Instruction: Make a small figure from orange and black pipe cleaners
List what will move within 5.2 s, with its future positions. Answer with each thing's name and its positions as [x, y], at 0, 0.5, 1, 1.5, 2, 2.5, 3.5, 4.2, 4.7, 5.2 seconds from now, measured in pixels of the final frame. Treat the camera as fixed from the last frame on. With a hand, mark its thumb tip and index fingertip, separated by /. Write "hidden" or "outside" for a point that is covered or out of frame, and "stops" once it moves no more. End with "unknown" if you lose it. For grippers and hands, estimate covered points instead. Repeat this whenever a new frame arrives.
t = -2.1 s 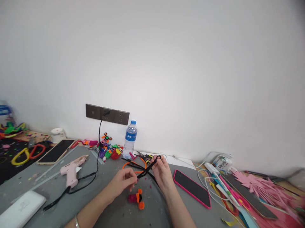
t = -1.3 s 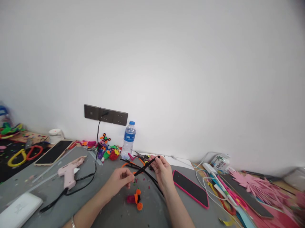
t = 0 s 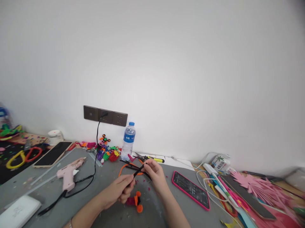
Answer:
black pipe cleaner: [135, 174] [130, 163] [128, 162] [129, 162] [130, 162] [121, 159] [123, 158] [125, 159] [131, 163] [130, 180]
yellow and black pliers: [148, 159] [150, 162] [161, 151] [181, 151] [165, 154] [140, 164] [135, 167] [138, 169] [168, 159] [159, 160]
magenta pipe cleaner: [131, 158] [131, 158] [149, 157] [153, 164] stops
left hand: [136, 174]/[131, 187] [129, 166]/[126, 179] [129, 165]/[130, 175] [131, 167]/[128, 174] [129, 167]/[126, 170] [119, 159]/[119, 169] [121, 161]/[119, 170] [123, 164]/[120, 172] [127, 167]/[128, 168] [129, 176]/[128, 179]
right hand: [144, 164]/[144, 165] [154, 170]/[151, 167] [166, 159]/[164, 159] [178, 158]/[176, 156] [169, 157]/[166, 161] [157, 173]/[143, 173] [141, 181]/[136, 170] [134, 177]/[133, 175] [162, 159]/[161, 151] [156, 166]/[159, 154]

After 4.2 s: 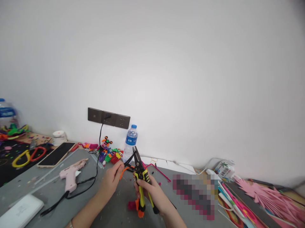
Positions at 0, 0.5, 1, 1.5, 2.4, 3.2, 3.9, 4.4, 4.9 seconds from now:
black pipe cleaner: [127, 162] [133, 166] [133, 184] [130, 181] [133, 182] [135, 185] [131, 190] stops
black pipe cleaner: [131, 167] [131, 167] [131, 167] [131, 167] [152, 176] [166, 170] [153, 169] [148, 193] [143, 193]
yellow and black pliers: [141, 172] [171, 163] [162, 165] [155, 169] stops
left hand: [124, 166]/[122, 175] [129, 170]/[130, 171] [130, 179]/[129, 182] [128, 184]/[125, 187] [131, 183]/[131, 184] [131, 190]/[132, 184] [127, 164]/[131, 168] [134, 173]/[132, 171] [132, 170]/[132, 172]
right hand: [136, 180]/[135, 178] [164, 163]/[163, 155] [157, 170]/[161, 158] [153, 174]/[153, 161] [152, 180]/[152, 181] [164, 161]/[165, 166] [166, 160]/[157, 158] [144, 171]/[144, 187] [135, 179]/[142, 195]

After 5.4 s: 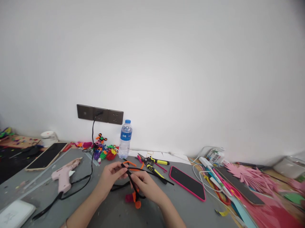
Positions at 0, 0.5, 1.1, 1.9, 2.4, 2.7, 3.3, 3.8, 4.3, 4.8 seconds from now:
black pipe cleaner: [136, 190] [136, 193] [134, 168] [140, 164] [145, 170] [145, 173] [136, 179] [127, 164] [127, 171] [123, 161]
yellow and black pliers: [151, 163] [151, 163] [151, 163] [151, 163] [151, 163] [151, 163] [151, 163] [151, 164] [154, 161] [164, 151]
left hand: [128, 167]/[128, 167] [130, 169]/[129, 171] [124, 162]/[123, 166] [131, 169]/[129, 173] [135, 177]/[129, 184] [135, 185]/[130, 191] [137, 188]/[137, 199] [127, 165]/[126, 175] [129, 172]/[132, 173] [126, 165]/[126, 166]
right hand: [131, 174]/[133, 190] [136, 167]/[129, 177] [140, 164]/[143, 177] [142, 164]/[139, 164] [155, 163]/[154, 165] [156, 162]/[154, 166] [142, 170]/[140, 173] [151, 171]/[155, 159] [152, 164]/[157, 159] [167, 153]/[160, 149]

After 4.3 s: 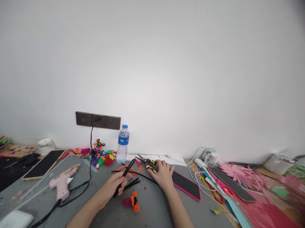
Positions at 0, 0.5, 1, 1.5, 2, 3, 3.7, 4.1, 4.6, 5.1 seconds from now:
black pipe cleaner: [125, 175] [121, 164] [120, 161] [121, 162] [121, 163] [127, 184] [114, 181] stops
black pipe cleaner: [142, 175] [142, 175] [142, 175] [142, 175] [142, 175] [142, 175] [138, 173] [138, 171] [140, 165] [133, 164]
yellow and black pliers: [151, 165] [160, 154] [134, 170] [133, 169] [133, 169] [148, 166] stops
left hand: [127, 176]/[130, 177] [124, 169]/[124, 170] [121, 167]/[123, 167] [122, 168]/[124, 166] [122, 170]/[124, 166] [125, 191]/[129, 185] [121, 176]/[127, 171] [120, 176]/[127, 168] [120, 168]/[123, 171] [117, 164]/[121, 166]
right hand: [149, 167]/[154, 162] [163, 156]/[156, 152] [141, 171]/[128, 181] [139, 170]/[129, 182] [135, 178]/[131, 180] [151, 174]/[148, 160] [145, 173]/[143, 176] [144, 173]/[141, 175] [143, 166]/[142, 167] [140, 170]/[142, 174]

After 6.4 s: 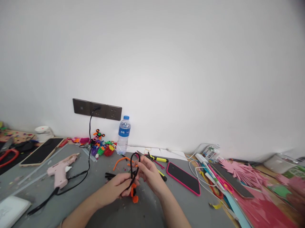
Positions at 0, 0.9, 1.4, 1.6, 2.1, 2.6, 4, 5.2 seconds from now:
black pipe cleaner: [133, 171] [138, 173] [139, 175] [138, 177] [135, 179] [136, 189] [126, 164] [119, 156]
yellow and black pliers: [151, 159] [151, 159] [151, 159] [151, 159] [151, 159] [151, 159] [150, 160] [133, 178]
left hand: [136, 177]/[138, 187] [135, 176]/[139, 189] [137, 184]/[139, 196] [137, 187]/[140, 198] [137, 190]/[137, 196] [134, 206]/[135, 211] [129, 171]/[129, 171] [123, 162]/[116, 164]
right hand: [139, 162]/[139, 165] [144, 160]/[141, 160] [144, 161]/[142, 161] [142, 163]/[141, 163] [139, 167]/[138, 166] [146, 172]/[145, 169] [149, 165]/[152, 154] [136, 176]/[127, 189]

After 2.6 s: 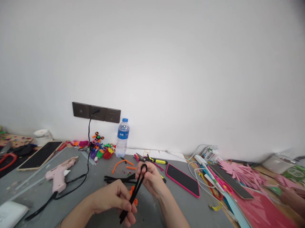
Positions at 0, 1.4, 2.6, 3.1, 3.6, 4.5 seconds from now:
black pipe cleaner: [135, 192] [125, 166] [117, 159] [123, 161] stops
yellow and black pliers: [149, 161] [149, 162] [132, 180] [138, 167] stops
left hand: [133, 209]/[135, 214] [128, 174]/[129, 174] [122, 165]/[115, 166] [122, 168]/[125, 168] [119, 168]/[124, 165] [118, 168]/[124, 164]
right hand: [145, 174]/[144, 172] [149, 167]/[151, 156] [135, 179]/[126, 192] [141, 167]/[132, 173] [140, 168]/[131, 171] [140, 167]/[134, 170]

